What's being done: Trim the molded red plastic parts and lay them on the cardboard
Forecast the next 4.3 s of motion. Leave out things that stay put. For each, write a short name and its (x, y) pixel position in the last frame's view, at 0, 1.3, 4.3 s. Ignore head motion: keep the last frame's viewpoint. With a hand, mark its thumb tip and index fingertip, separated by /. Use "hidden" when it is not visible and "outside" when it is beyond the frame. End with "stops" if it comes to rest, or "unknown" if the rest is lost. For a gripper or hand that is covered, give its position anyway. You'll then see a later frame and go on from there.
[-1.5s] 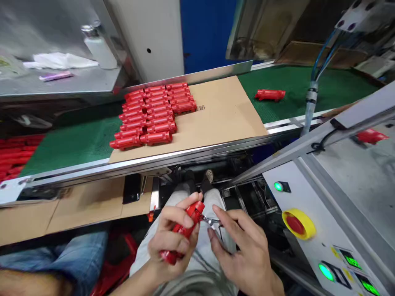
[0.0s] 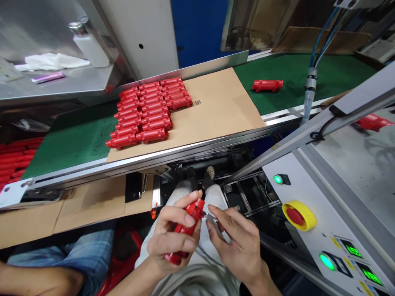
small metal cutters: (214, 221) (221, 227) (221, 229)
left hand: (197, 225)/(194, 249) (201, 247)/(196, 257) unknown
right hand: (212, 223)/(208, 208) (222, 228)/(217, 210) (216, 231)/(211, 216)

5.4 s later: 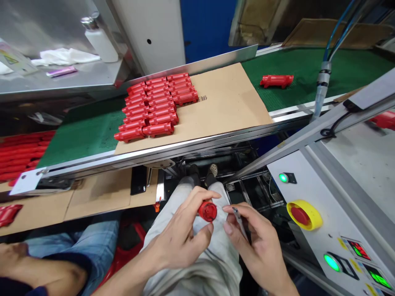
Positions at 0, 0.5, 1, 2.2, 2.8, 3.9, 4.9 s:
red molded plastic part: (206, 213) (206, 218) (207, 222) (208, 225) (209, 225) (211, 227) (206, 216)
small metal cutters: (239, 220) (230, 219) (226, 224) (229, 216) (231, 217) (231, 224) (261, 250)
left hand: (209, 224)/(219, 201) (209, 230)/(220, 215) (212, 233)/(220, 220) (212, 236)/(213, 234) (210, 237)/(214, 232) (217, 238)/(221, 231) (212, 225)/(215, 224)
right hand: (227, 225)/(224, 210) (232, 224)/(227, 202) (230, 226)/(220, 203) (217, 220)/(212, 215) (215, 218)/(213, 211) (236, 222)/(226, 202) (251, 230)/(254, 211)

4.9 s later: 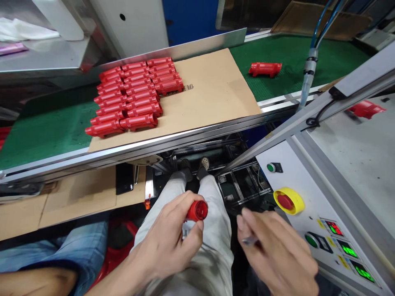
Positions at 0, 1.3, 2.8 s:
red molded plastic part: (195, 211) (198, 225) (200, 225)
small metal cutters: (249, 240) (220, 216) (218, 212)
left hand: (201, 220)/(204, 218) (210, 230)/(214, 213) (213, 232)/(211, 223)
right hand: (240, 221)/(242, 204) (224, 217)/(223, 194) (232, 216)/(223, 194)

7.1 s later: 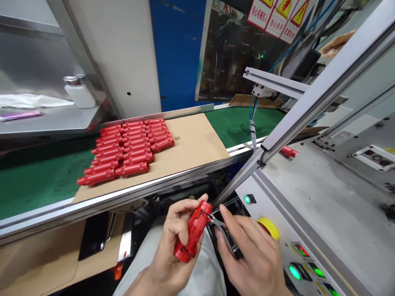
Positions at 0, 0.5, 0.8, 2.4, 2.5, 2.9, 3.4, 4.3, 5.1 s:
red molded plastic part: (193, 231) (194, 234) (196, 232) hidden (202, 242) (200, 244) (198, 243) (198, 246) (198, 247)
small metal cutters: (221, 227) (221, 229) (221, 225) (234, 237) (233, 237) (232, 235) (227, 233) stops
left hand: (203, 232)/(185, 244) (202, 233)/(188, 253) (204, 233)/(191, 248) unknown
right hand: (224, 230)/(222, 208) (226, 228)/(219, 207) (226, 227)/(220, 208) (239, 238)/(232, 215) (241, 236)/(232, 214) (244, 233)/(233, 216) (235, 230)/(227, 215) (235, 233)/(227, 215) (233, 233)/(225, 220)

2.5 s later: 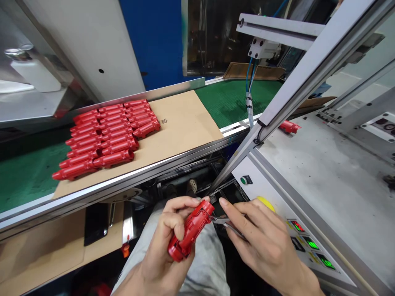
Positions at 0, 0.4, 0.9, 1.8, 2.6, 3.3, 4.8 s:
left hand: (197, 231)/(184, 241) (190, 237)/(185, 241) (190, 239)/(177, 237) (186, 247)/(183, 240) (186, 244)/(177, 240) (186, 243)/(178, 241) (181, 245)/(180, 240)
right hand: (234, 220)/(222, 200) (236, 218)/(223, 203) (228, 215)/(217, 201) (227, 218)/(217, 202) (225, 218)/(215, 206) (225, 220)/(216, 204) (222, 222)/(214, 205)

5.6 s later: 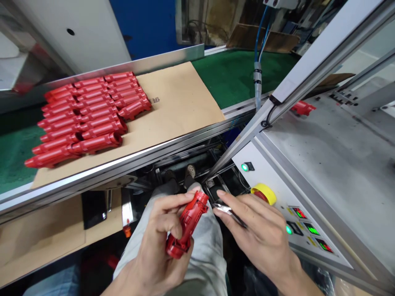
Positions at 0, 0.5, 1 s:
red molded plastic part: (187, 224) (189, 225) (182, 214)
small metal cutters: (227, 211) (219, 212) (233, 197)
left hand: (187, 230)/(180, 235) (186, 233)/(183, 236) (186, 221)/(183, 206)
right hand: (223, 211)/(218, 194) (226, 209)/(216, 193) (221, 200)/(218, 189)

